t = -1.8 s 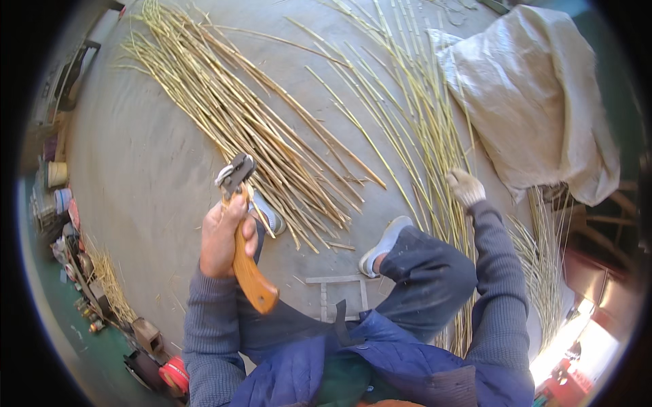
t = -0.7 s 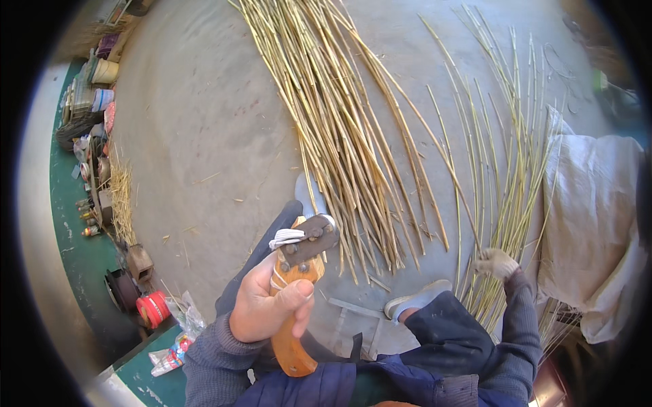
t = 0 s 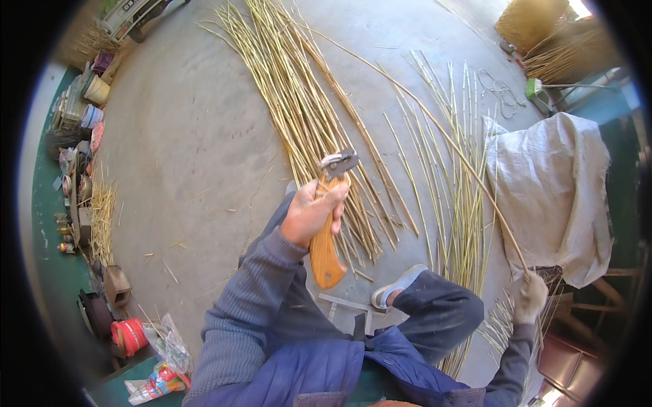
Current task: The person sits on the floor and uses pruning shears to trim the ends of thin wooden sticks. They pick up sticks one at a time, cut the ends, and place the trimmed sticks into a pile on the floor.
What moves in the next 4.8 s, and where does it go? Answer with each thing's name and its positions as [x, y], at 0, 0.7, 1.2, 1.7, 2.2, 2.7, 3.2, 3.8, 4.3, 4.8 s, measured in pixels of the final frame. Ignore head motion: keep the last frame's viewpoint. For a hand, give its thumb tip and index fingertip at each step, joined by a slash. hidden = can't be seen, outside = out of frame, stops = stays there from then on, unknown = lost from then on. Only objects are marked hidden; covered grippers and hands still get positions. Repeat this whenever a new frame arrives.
wooden-handled cutting tool: [328, 214] [321, 190] [315, 184] [332, 223] [330, 353] [319, 358] [314, 360] [309, 360] [311, 347] [310, 337]
long thin wooden stick: [440, 130] [503, 223] [528, 294] [566, 366] [505, 282] [441, 237] [441, 240] [443, 249] [465, 269] [460, 240]
left hand: [344, 185]/[341, 193] [328, 160]/[329, 168] [321, 156]/[321, 162] [347, 194]/[345, 199] [348, 362]/[354, 334] [338, 369]/[323, 356] [334, 371]/[326, 356] [329, 369]/[325, 352] [335, 359]/[323, 342] [335, 348]/[323, 333]
right hand: [527, 277]/[526, 273] outside outside [484, 379]/[485, 382] [453, 263]/[441, 256] [457, 196]/[438, 198] [467, 190]/[444, 187] [469, 197]/[445, 192] [423, 279]/[402, 260] [553, 171]/[511, 157]

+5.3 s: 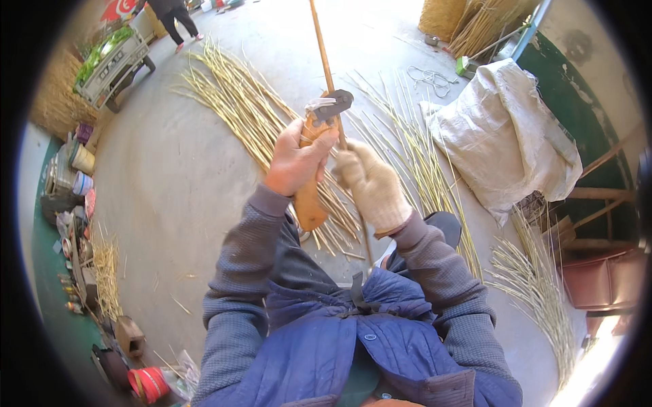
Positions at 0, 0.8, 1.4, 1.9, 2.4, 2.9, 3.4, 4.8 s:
wooden-handled cutting tool: [316, 155] [333, 168] [275, 151] [327, 185] [329, 181] [269, 157] [229, 152] [295, 188]
long thin wooden stick: [326, 66] [337, 124] [348, 202] [363, 185] [375, 208] [422, 268] [503, 235] [469, 257]
left hand: [337, 133]/[329, 136] [338, 135]/[339, 142] [277, 121]/[280, 128] [327, 154]/[329, 163] [331, 153]/[331, 162] [268, 132]/[268, 141] [229, 129]/[230, 135] [313, 164]/[309, 170]
right hand: [353, 153]/[349, 147] [412, 232]/[408, 231] [449, 311]/[447, 309] [401, 242]/[403, 238] [431, 288]/[428, 286] [475, 324]/[473, 325] [527, 321]/[527, 315] [470, 253]/[469, 253]

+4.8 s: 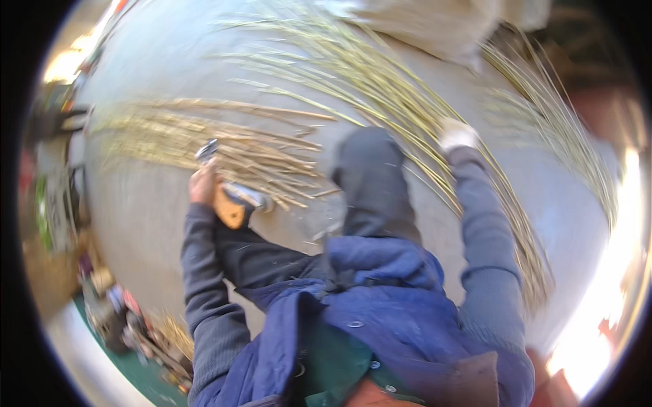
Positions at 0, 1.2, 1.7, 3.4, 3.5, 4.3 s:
wooden-handled cutting tool: [217, 191] [196, 205] [197, 205] [263, 285] [266, 293] [271, 317]
long thicker wooden stick: hidden [175, 115] [173, 119] [186, 119] [190, 117] [163, 66]
left hand: [214, 158]/[217, 163] [193, 189]/[202, 192] [193, 189]/[202, 191] [263, 264]/[269, 261] [266, 272]/[272, 267] [274, 314]/[284, 301]
right hand: [446, 128]/[446, 127] [319, 118]/[321, 117] [298, 132]/[302, 133] [252, 137]/[249, 156] [248, 137]/[245, 155] [145, 166]/[136, 188]

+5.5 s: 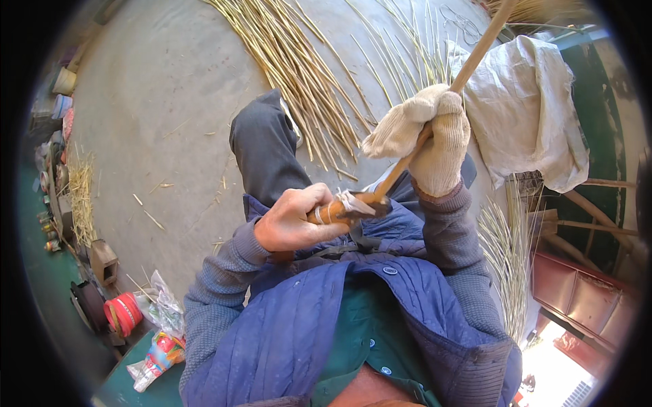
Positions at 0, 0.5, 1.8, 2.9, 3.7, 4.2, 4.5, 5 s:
wooden-handled cutting tool: [326, 216] [319, 216] [320, 196] [328, 201] [409, 91] [371, 22] [411, 78] [366, 38]
long thicker wooden stick: [481, 49] [462, 66] [449, 80] [491, 48] outside [398, 50] [433, 74] [397, 80]
left hand: [344, 233]/[330, 212] [332, 230]/[317, 212] [334, 205]/[320, 190] [340, 211]/[323, 194] [438, 88]/[424, 79] outside/[389, 6] [435, 58]/[427, 64] [389, 16]/[381, 22]
right hand: [445, 103]/[406, 93] outside [497, 21]/[450, 15] unknown

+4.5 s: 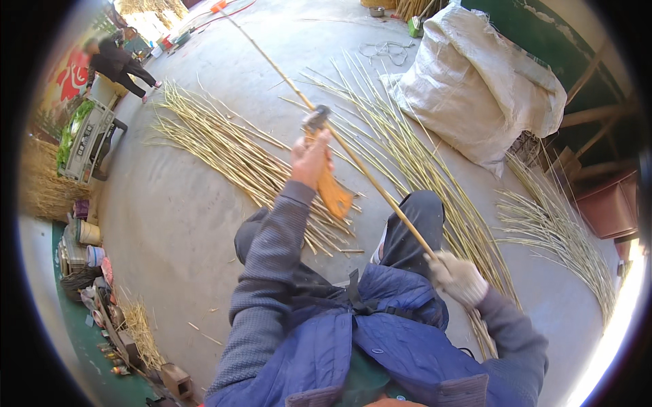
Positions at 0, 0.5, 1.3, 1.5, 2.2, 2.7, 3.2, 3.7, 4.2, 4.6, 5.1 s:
wooden-handled cutting tool: [322, 163] [278, 152] [280, 152] [296, 155] [295, 148] [384, 220] [291, 144] [251, 140] [199, 164] [277, 186] [283, 185]
long thicker wooden stick: [341, 142] [325, 164] [350, 185] [376, 199] [391, 224] [413, 211] [401, 240] [390, 247] [475, 261] [445, 212] [418, 210]
left hand: [328, 132]/[329, 140] [280, 124]/[281, 131] [282, 123]/[283, 130] [301, 124]/[302, 132] [302, 117]/[303, 125] [397, 188]/[392, 196] [293, 115]/[293, 124] [248, 113]/[250, 122] [196, 140]/[198, 146] [284, 160]/[290, 162] [290, 164]/[292, 168]
right hand: [434, 264]/[434, 263] [432, 282]/[435, 284] [448, 297]/[449, 295] [460, 301]/[460, 298] [445, 300]/[447, 300] [412, 223]/[411, 225] [438, 294]/[439, 290] [445, 305]/[447, 303] [483, 278]/[484, 277] [439, 204]/[441, 203] [376, 154]/[376, 153]

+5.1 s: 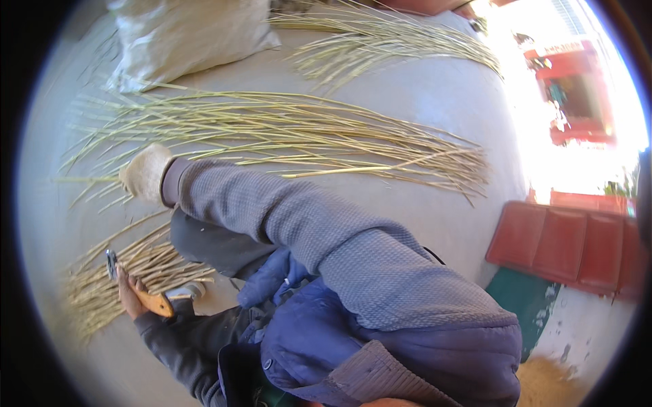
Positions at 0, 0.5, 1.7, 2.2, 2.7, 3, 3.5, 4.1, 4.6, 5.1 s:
wooden-handled cutting tool: [134, 288] [145, 301] [150, 329] [155, 322] [168, 323] [226, 348] [234, 357] [236, 356] [239, 359] [207, 339]
thin brown wooden stick: hidden [116, 236] [116, 236] [105, 247] [87, 285] [88, 289] [86, 284] [96, 289] [119, 295] [106, 304]
left hand: [117, 270]/[122, 269] [125, 282]/[132, 280] [150, 322]/[146, 320] [151, 312]/[153, 313] [152, 308]/[156, 307] [213, 334]/[214, 328] [220, 343]/[221, 340] [228, 344]/[225, 344] [230, 347]/[229, 347] [188, 326]/[191, 322]
right hand: [136, 187]/[137, 183] [63, 149]/[73, 129] [170, 200]/[172, 191] [172, 220]/[175, 213] [140, 284]/[148, 274] [139, 318]/[147, 308] [141, 340]/[148, 332] [158, 344]/[168, 334] [187, 346]/[192, 337] [181, 324]/[191, 319]

